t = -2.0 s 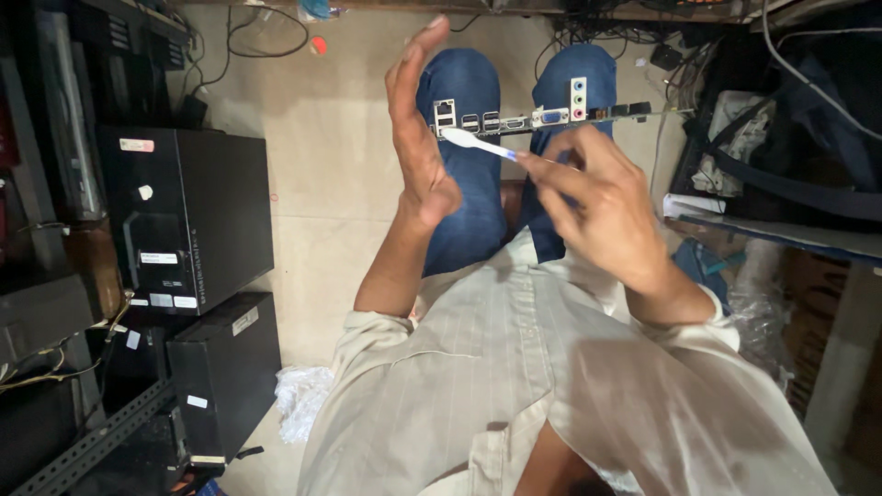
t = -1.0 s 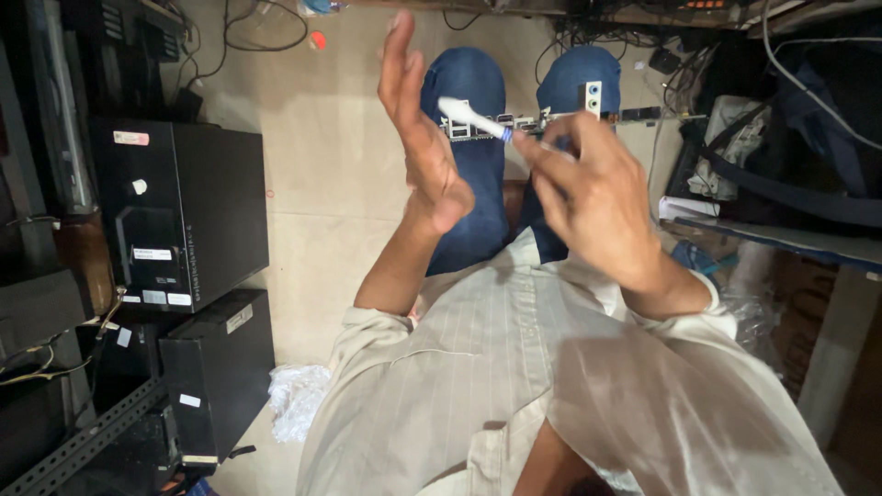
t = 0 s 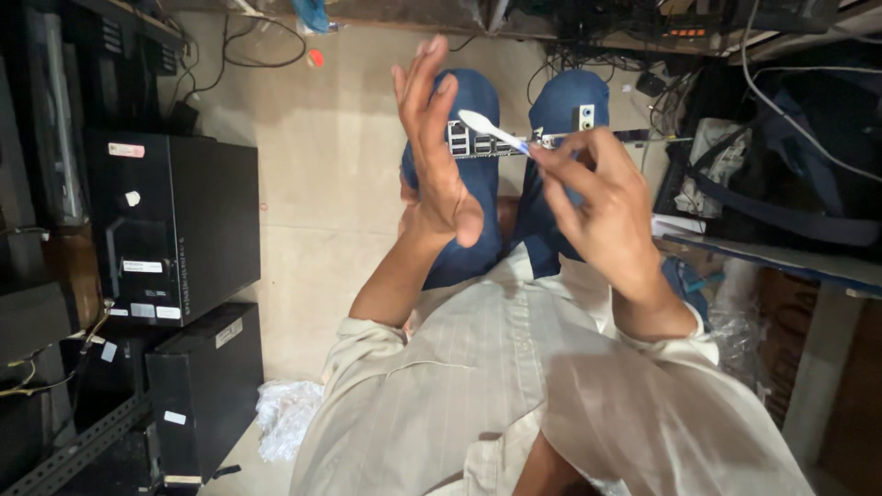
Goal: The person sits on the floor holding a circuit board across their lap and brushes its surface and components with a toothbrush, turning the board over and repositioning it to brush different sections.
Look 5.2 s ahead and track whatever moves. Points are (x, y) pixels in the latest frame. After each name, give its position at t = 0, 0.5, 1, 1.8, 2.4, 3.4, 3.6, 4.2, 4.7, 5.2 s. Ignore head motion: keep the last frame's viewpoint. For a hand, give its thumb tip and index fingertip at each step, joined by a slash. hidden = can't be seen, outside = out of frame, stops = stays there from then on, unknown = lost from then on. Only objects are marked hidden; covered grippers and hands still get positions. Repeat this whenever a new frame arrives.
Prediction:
green circuit board: (549, 142) (556, 140) (554, 138) (536, 128) (572, 93) (545, 127) (548, 131) (540, 139) (535, 140) (533, 142)
white and blue toothbrush: (529, 149) (634, 163) (636, 175) (638, 183) (752, 162) (637, 151) (661, 148) (555, 113) (547, 112) (545, 126)
left hand: (468, 232)/(450, 78) (479, 224)/(462, 70) (566, 166)/(540, 89) (528, 140)/(494, 131) (488, 106)/(460, 102) (459, 128)/(453, 122) (456, 137)/(447, 139) (459, 147)/(446, 149) stops
right hand: (545, 181)/(533, 155) (650, 185)/(652, 166) (653, 191)/(655, 171) (643, 206)/(648, 187) (711, 142)/(738, 117) (630, 142)/(636, 108) (612, 167)/(644, 94) (555, 128)/(580, 113) (547, 128)/(569, 109) (558, 135)/(539, 113)

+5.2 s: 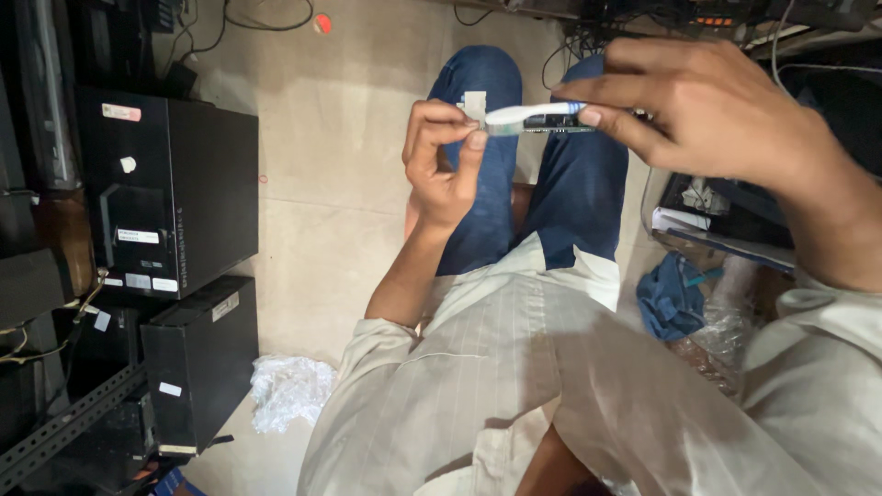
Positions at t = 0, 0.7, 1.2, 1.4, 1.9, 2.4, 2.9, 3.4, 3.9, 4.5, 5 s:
green circuit board: (562, 124) (539, 132) (571, 127) (527, 139) (580, 129) (572, 122) (567, 129) (561, 131) (567, 120) (553, 128) (578, 122)
white and blue toothbrush: (579, 107) (563, 123) (629, 133) (563, 124) (724, 135) (605, 99) (596, 117) (598, 121) (611, 122) (597, 123) (677, 139)
left hand: (484, 129)/(468, 132) (475, 136)/(446, 129) (478, 139)/(464, 135) (454, 133)/(443, 133) (452, 118)/(461, 119) (455, 113)/(461, 118) (460, 119)/(456, 118) (448, 139)/(462, 118) (453, 135)/(461, 116) (455, 129)/(456, 119) (469, 123)/(462, 115)
right hand: (592, 118)/(572, 92) (567, 143)/(533, 116) (625, 149)/(606, 118) (555, 143)/(527, 110) (706, 142)/(701, 116) (618, 117)/(596, 86) (634, 130)/(589, 111) (612, 145)/(571, 117) (626, 152)/(589, 120) (603, 154)/(571, 124) (676, 164)/(650, 128)

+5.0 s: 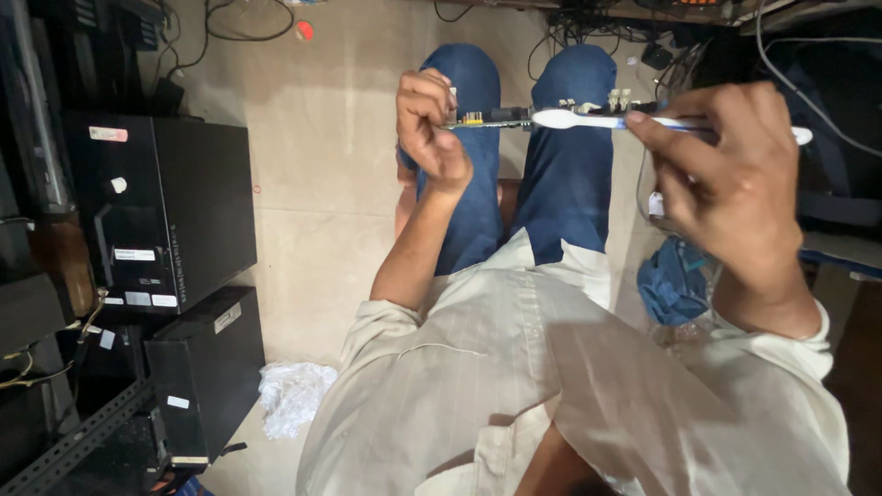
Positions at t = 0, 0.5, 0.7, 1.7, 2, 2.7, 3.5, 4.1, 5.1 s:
green circuit board: (557, 113) (549, 116) (549, 114) (556, 117) (526, 121) (528, 114) (558, 119) (560, 123) (553, 126)
white and blue toothbrush: (656, 124) (648, 112) (731, 120) (678, 115) (562, 104) (558, 100) (629, 82) (622, 101) (564, 105)
left hand: (446, 122)/(440, 115) (425, 100)/(429, 108) (423, 101)/(425, 108) (436, 105)/(441, 108) (426, 108)/(434, 110) (426, 92)/(434, 99) (430, 113)/(442, 115) (437, 119)/(446, 116) (443, 126)/(455, 113)
right hand: (657, 150)/(627, 116) (655, 146)/(627, 113) (747, 165)/(724, 129) (674, 140)/(648, 107) (572, 136)/(537, 104) (569, 130)/(540, 99) (649, 92)/(626, 74) (639, 105)/(621, 91) (575, 109)/(562, 95)

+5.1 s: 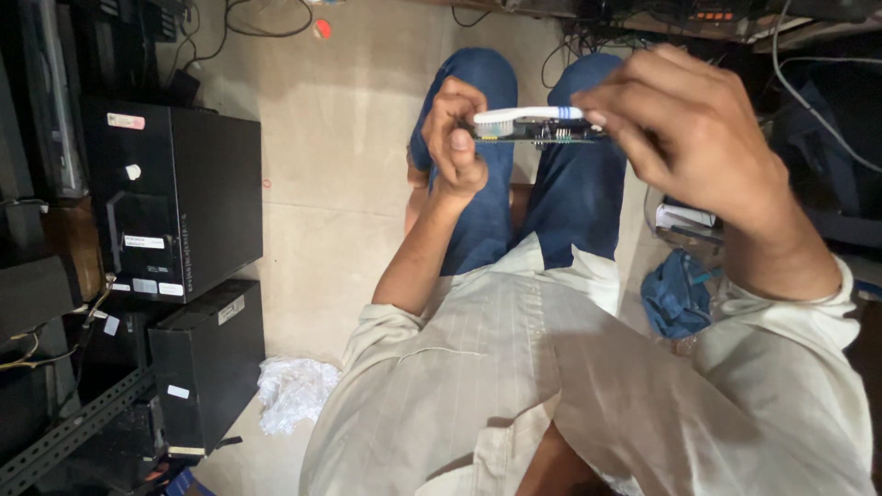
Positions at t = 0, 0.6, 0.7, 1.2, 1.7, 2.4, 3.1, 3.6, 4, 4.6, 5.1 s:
green circuit board: (568, 134) (568, 131) (566, 134) (559, 133) (544, 135) (569, 124) (569, 125) (570, 126) (578, 130) stops
white and blue toothbrush: (582, 113) (588, 94) (577, 114) (574, 133) (556, 120) (661, 131) (658, 133) (656, 130) (775, 153) (732, 107) (642, 112)
left hand: (459, 129)/(471, 117) (457, 130)/(467, 111) (456, 131)/(465, 113) (450, 140)/(464, 131) (444, 146)/(465, 128) (444, 125)/(463, 121) (463, 118)/(458, 122) (459, 121)/(455, 124) (464, 120)/(458, 125) (468, 122)/(465, 125) (472, 127)/(466, 129)
right hand: (592, 117)/(579, 103) (594, 106)/(588, 92) (591, 123)/(578, 106) (590, 129)/(574, 112) (569, 132)/(545, 114) (679, 153)/(660, 130) (667, 155)/(658, 135) (660, 145)/(660, 134) (741, 173)/(753, 157) (725, 132)/(723, 110) (655, 114)/(658, 108)

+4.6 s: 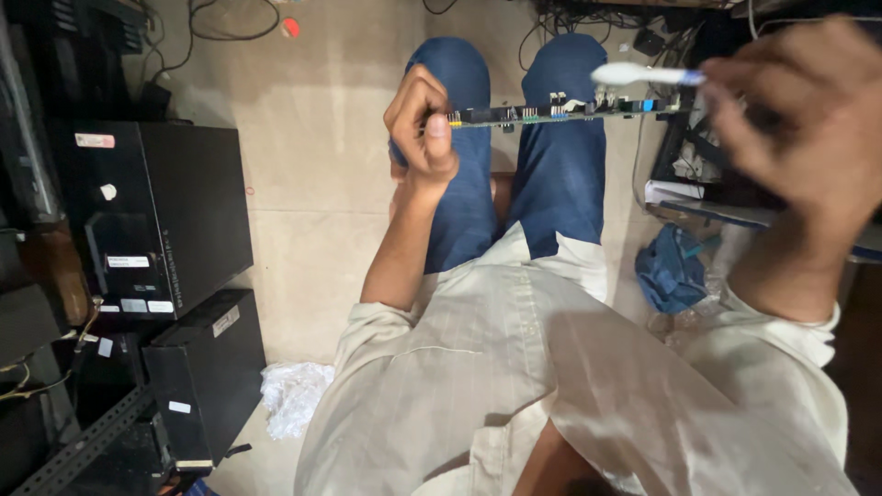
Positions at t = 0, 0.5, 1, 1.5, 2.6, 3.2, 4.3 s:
green circuit board: (554, 112) (554, 118) stops
white and blue toothbrush: (706, 79) (614, 92) (641, 82) (590, 105) (550, 99) (554, 103) (562, 78)
left hand: (438, 116)/(438, 118) (442, 120)/(439, 122) (446, 123)/(442, 126) (446, 127)/(442, 127) (437, 145)/(442, 126) (439, 149)/(446, 129) (429, 151)/(448, 126)
right hand: (700, 105)/(696, 83) (627, 92)/(630, 86) (652, 77)/(644, 69) (605, 98)/(602, 85) (565, 100)/(558, 86) (560, 102)/(553, 87) (563, 94)/(555, 78)

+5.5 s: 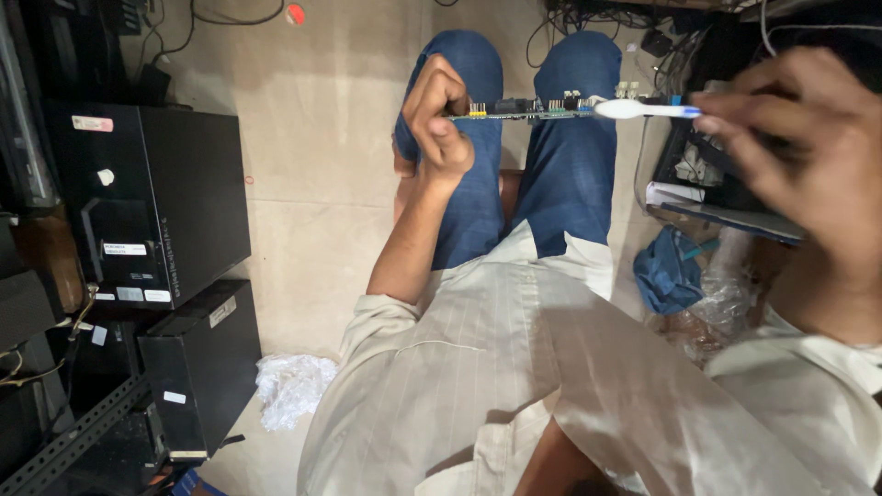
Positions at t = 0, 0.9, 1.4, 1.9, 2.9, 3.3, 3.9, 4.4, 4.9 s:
green circuit board: (562, 109) (567, 95) (526, 98) (548, 91) (555, 114) (554, 116) (554, 109) (554, 103) (551, 119)
white and blue toothbrush: (706, 112) (793, 106) (542, 74) (766, 94) (604, 82) (614, 93) (640, 85) (666, 75) (666, 102)
left hand: (433, 124)/(452, 110) (428, 86)/(441, 89) (413, 104)/(431, 87) (416, 81)/(429, 81) (498, 95)/(512, 86) (497, 88)/(527, 66) (509, 91)/(547, 61) (569, 104)/(538, 70) (568, 136)/(536, 86)
right hand: (700, 125)/(703, 102) (768, 136)/(772, 114) (536, 90)/(523, 68) (773, 116)/(766, 89) (617, 92)/(604, 69) (640, 97)/(624, 81) (654, 88)/(644, 71) (681, 77)/(673, 60) (681, 100)/(668, 88)

